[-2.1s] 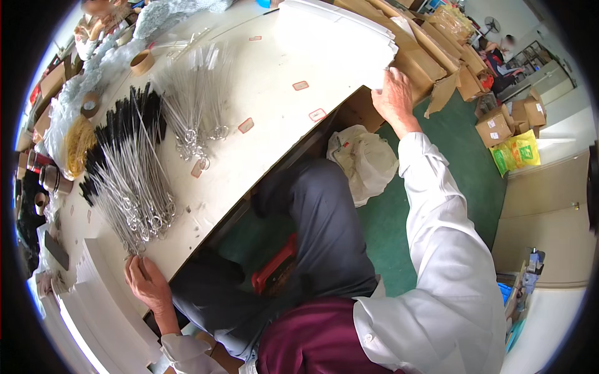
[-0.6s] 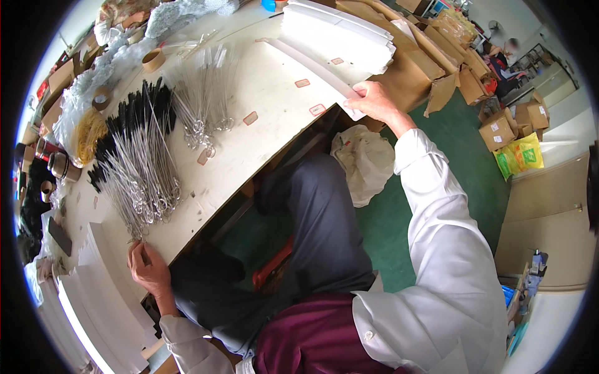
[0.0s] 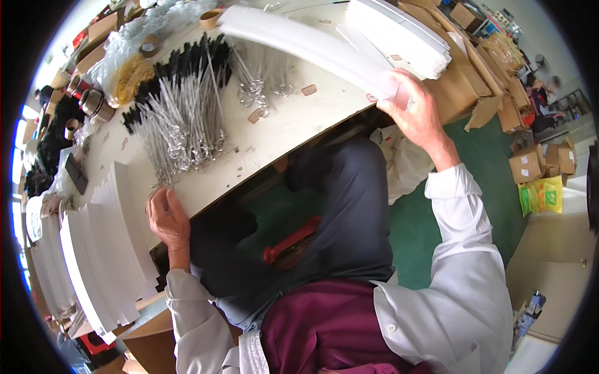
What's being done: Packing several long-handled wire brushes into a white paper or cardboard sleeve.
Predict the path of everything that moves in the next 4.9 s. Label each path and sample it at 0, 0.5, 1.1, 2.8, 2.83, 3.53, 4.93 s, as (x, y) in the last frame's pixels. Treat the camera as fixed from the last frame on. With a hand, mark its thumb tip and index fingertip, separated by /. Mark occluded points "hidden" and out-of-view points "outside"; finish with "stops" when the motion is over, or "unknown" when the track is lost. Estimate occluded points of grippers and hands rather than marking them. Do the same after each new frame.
white cardboard sleeve box: (311, 47) (251, 190) (226, 223) (226, 233) (225, 233) (239, 204) (232, 179)
left hand: (168, 193)/(164, 190) (263, 218)/(243, 175) (256, 213)/(240, 180) (262, 224)/(253, 192) (263, 225)/(253, 192) (234, 225)/(214, 193) (222, 204)/(205, 177)
right hand: (382, 101)/(391, 72) (316, 185)/(293, 160) (286, 195)/(282, 165) (281, 215)/(262, 187) (281, 214)/(263, 187) (275, 201)/(254, 171) (268, 176)/(249, 147)

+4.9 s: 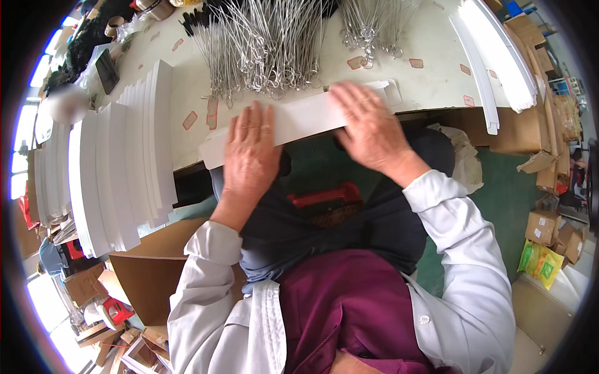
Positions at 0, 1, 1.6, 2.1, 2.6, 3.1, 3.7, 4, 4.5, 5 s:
white cardboard sleeve box: (299, 119) (285, 186) (291, 208) (299, 207) (304, 207) stops
left hand: (276, 141)/(269, 107) (299, 196)/(279, 174) (312, 211)/(293, 175) (315, 207)/(308, 169) (315, 211)/(309, 175) (314, 208)/(299, 175) (315, 209)/(301, 183) stops
right hand: (339, 130)/(333, 92) (340, 168)/(346, 141) (319, 185)/(317, 185) (317, 192)/(314, 179) (321, 188)/(320, 181) (315, 191)/(314, 190) (315, 183)/(316, 189) (312, 184)/(315, 189) (314, 182)/(317, 191) (307, 200)/(309, 180)

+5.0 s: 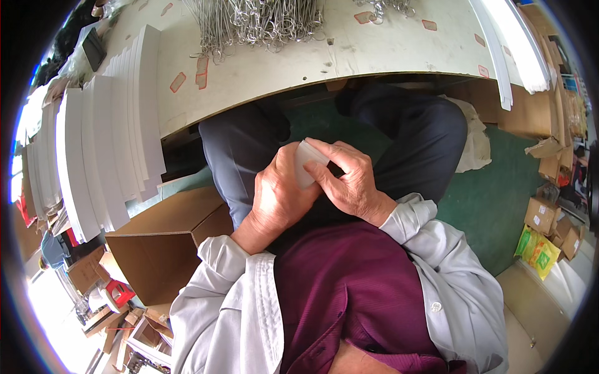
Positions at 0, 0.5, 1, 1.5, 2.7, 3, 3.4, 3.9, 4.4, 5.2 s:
white cardboard sleeve box: (304, 168) (308, 165) (220, 152) (173, 112) (169, 102) stops
bunch of black-bristled wire brushes on a ring: hidden hidden hidden hidden hidden outside outside (266, 17) (372, 14) (397, 33)
left hand: (318, 172)/(300, 144) (316, 165)/(302, 142) (243, 145)/(210, 127) (195, 49)/(171, 59) (187, 9)/(189, 7) outside unknown
right hand: (308, 162)/(310, 140) (312, 155)/(308, 136) (325, 100)/(325, 92) (323, 75)/(324, 73) (270, 66)/(262, 46) (212, 61)/(214, 28) (208, 51)/(218, 23) outside/(210, 31) (357, 15)/(322, 16) (398, 21)/(373, 22)

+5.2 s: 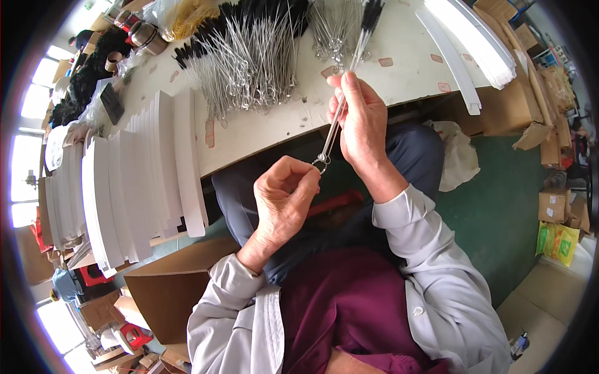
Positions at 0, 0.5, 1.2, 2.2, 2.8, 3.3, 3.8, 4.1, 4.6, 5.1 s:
bunch of black-bristled wire brushes on a ring: (348, 84) (391, 58) (404, 50) (371, 33) (364, 37) (379, 30) (300, 85) (292, 111) (297, 141) (296, 141)
bunch of white-bristled wire brushes on a ring: hidden hidden hidden (372, 2) outside (298, 15) (326, 122) (313, 144) (303, 151) (301, 148)
left hand: (313, 173)/(315, 176) (349, 158)/(349, 159) (353, 62)/(357, 59) (358, 3)/(357, 10) outside unknown
right hand: (348, 73)/(331, 79) (389, 65)/(373, 65) (401, 56)/(391, 59) (370, 30)/(360, 32) (362, 31)/(354, 33) (374, 28)/(363, 35) (318, 92)/(309, 121) (314, 129)/(308, 151) (317, 159)/(309, 173) (321, 168)/(311, 174)

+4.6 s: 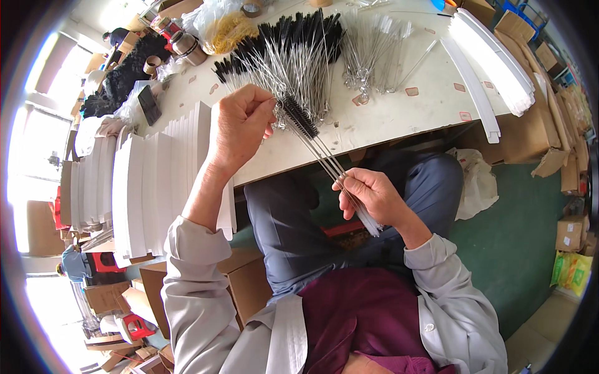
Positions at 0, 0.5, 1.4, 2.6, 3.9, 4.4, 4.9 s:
white cardboard sleeve box: (226, 201) (226, 201) (223, 168) (199, 159) (229, 168) (251, 169) (288, 198)
bunch of black-bristled wire brushes on a ring: (328, 161) (327, 161) (323, 173) (303, 215) (320, 191) (330, 195) (339, 199)
bunch of white-bristled wire brushes on a ring: (332, 170) (331, 168) (324, 176) (309, 219) (326, 194) (335, 196) (344, 199)
left hand: (270, 102)/(273, 106) (273, 119)/(272, 116) (236, 189)/(216, 183) (213, 155)/(226, 141) (236, 158)/(253, 153) (279, 168)/(300, 165) (324, 237)/(323, 208)
right hand: (345, 179)/(336, 191) (348, 188)/(338, 192) (348, 193)/(344, 200) (344, 230)/(344, 237) (345, 200)/(347, 204) (327, 175)/(321, 185) (340, 187)/(348, 195)

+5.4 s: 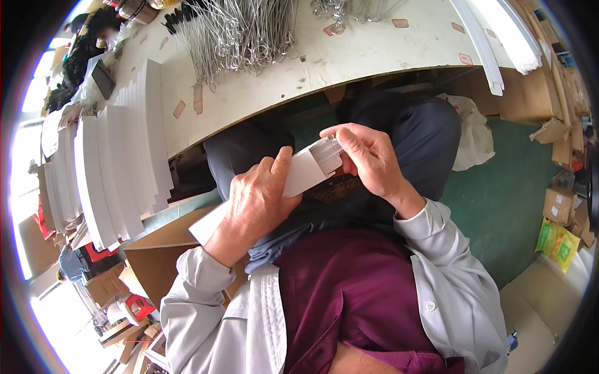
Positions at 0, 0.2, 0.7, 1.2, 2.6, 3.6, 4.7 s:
white cardboard sleeve box: (267, 192) (267, 194) (270, 195) (278, 195) (279, 197) (289, 192) (296, 189)
left hand: (292, 188)/(289, 148) (295, 189)/(286, 153) (295, 190)/(282, 157) (305, 192)/(290, 160) (302, 194)/(288, 158) (313, 193)/(294, 156) (312, 197)/(305, 151)
right hand: (334, 135)/(324, 141) (328, 140)/(324, 136) (322, 149)/(326, 134) (328, 135)/(325, 125) (331, 136)/(331, 135) (323, 152)/(325, 144) (322, 162)/(316, 163)

